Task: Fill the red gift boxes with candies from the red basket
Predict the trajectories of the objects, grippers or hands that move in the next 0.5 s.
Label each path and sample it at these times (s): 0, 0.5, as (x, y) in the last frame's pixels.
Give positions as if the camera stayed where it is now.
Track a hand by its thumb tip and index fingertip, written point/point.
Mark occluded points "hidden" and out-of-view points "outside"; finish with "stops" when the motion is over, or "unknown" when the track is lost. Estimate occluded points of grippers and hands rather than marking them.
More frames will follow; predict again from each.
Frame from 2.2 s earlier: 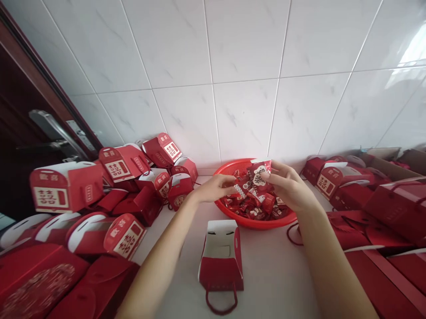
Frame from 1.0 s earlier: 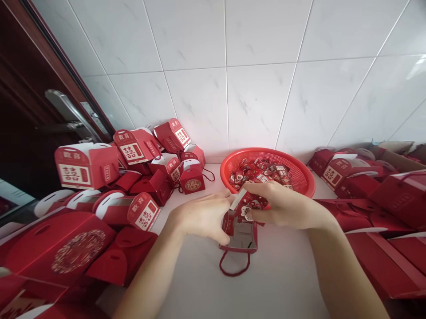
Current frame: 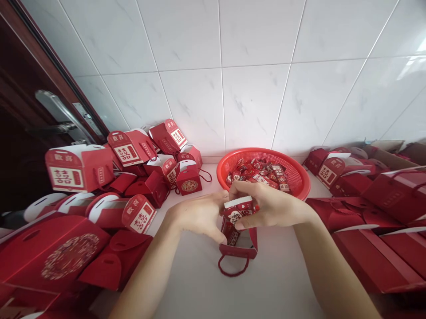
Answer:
right hand: (236, 230)/(232, 209) (245, 233)/(238, 214)

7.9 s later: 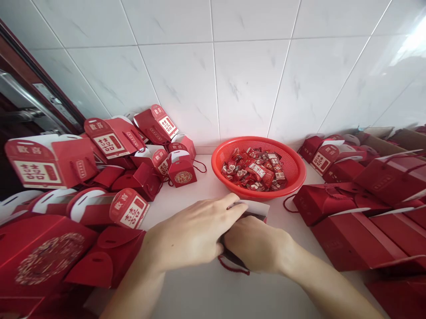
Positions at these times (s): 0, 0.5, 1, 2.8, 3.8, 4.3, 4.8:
small red gift box with cord handle: (244, 232) (244, 232) (241, 229) (245, 246) (238, 243) (240, 241) (243, 248)
left hand: (218, 239)/(253, 212) (221, 236)/(256, 212) (220, 234)/(256, 202) (213, 248)/(245, 222) (221, 252)/(249, 214) (222, 245)/(239, 208) unknown
right hand: (235, 251)/(234, 252) (239, 248)/(236, 250) (247, 231)/(241, 234) (255, 287)/(253, 290) (262, 263)/(267, 283) (257, 245)/(247, 234) (258, 247)/(246, 236)

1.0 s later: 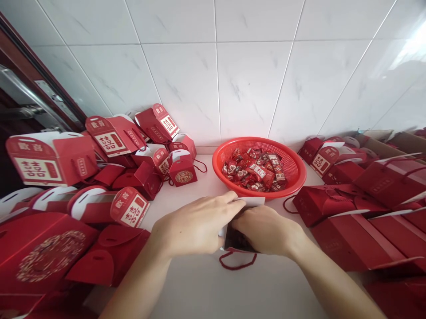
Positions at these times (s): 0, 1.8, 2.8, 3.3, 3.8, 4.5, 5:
small red gift box with cord handle: (241, 229) (246, 246) (239, 242) (240, 240) (243, 247) (243, 252) (245, 245)
left hand: (220, 234)/(256, 203) (214, 247)/(245, 221) (222, 251)/(249, 214) (222, 245)/(240, 208) unknown
right hand: (247, 231)/(241, 234) (255, 286)/(253, 289) (262, 262)/(267, 282) (258, 245)/(248, 234) (258, 247)/(247, 236) (253, 251)/(249, 224) (253, 236)/(254, 206)

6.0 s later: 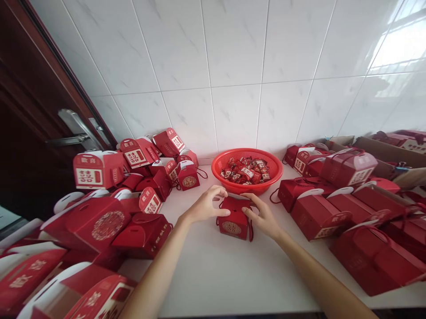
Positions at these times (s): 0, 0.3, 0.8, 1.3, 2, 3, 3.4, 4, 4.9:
small red gift box with cord handle: (234, 218) (234, 218) (235, 219) (235, 219) (235, 218) (234, 216) (234, 215) (233, 214) (239, 204)
left hand: (229, 213)/(227, 200) (230, 212)/(231, 196) (231, 208)/(234, 203) (233, 208)/(233, 204) (233, 207)/(232, 204) (232, 208)/(232, 205) (231, 205)/(231, 206) (229, 203)/(223, 192) (227, 179)/(230, 174)
right hand: (242, 207)/(239, 196) (242, 206)/(238, 196) (240, 207)/(235, 202) (240, 208)/(234, 202) (239, 208)/(234, 200) (245, 200)/(244, 199) (245, 201)/(243, 203) (244, 198)/(244, 199) (241, 183)/(240, 181)

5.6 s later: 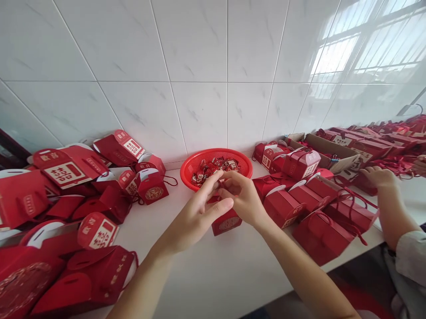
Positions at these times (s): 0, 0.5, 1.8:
small red gift box with cord handle: (224, 217) (229, 211) (246, 191)
left hand: (228, 198)/(222, 170) (233, 211)/(223, 172) (235, 207)/(225, 178)
right hand: (220, 191)/(216, 183) (222, 178)/(222, 173) (250, 164)/(242, 161)

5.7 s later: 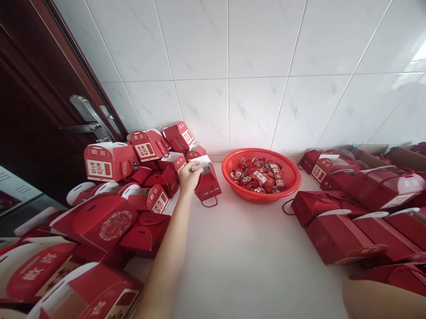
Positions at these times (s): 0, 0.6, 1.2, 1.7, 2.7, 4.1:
small red gift box with gold emblem: (206, 181) (236, 206) (233, 208) (234, 209) (231, 216) (242, 212)
left hand: (202, 169)/(201, 163) (224, 202)/(242, 189) (223, 209)/(238, 191) (222, 211)/(237, 191) (218, 210)/(227, 198) (229, 186)/(229, 182)

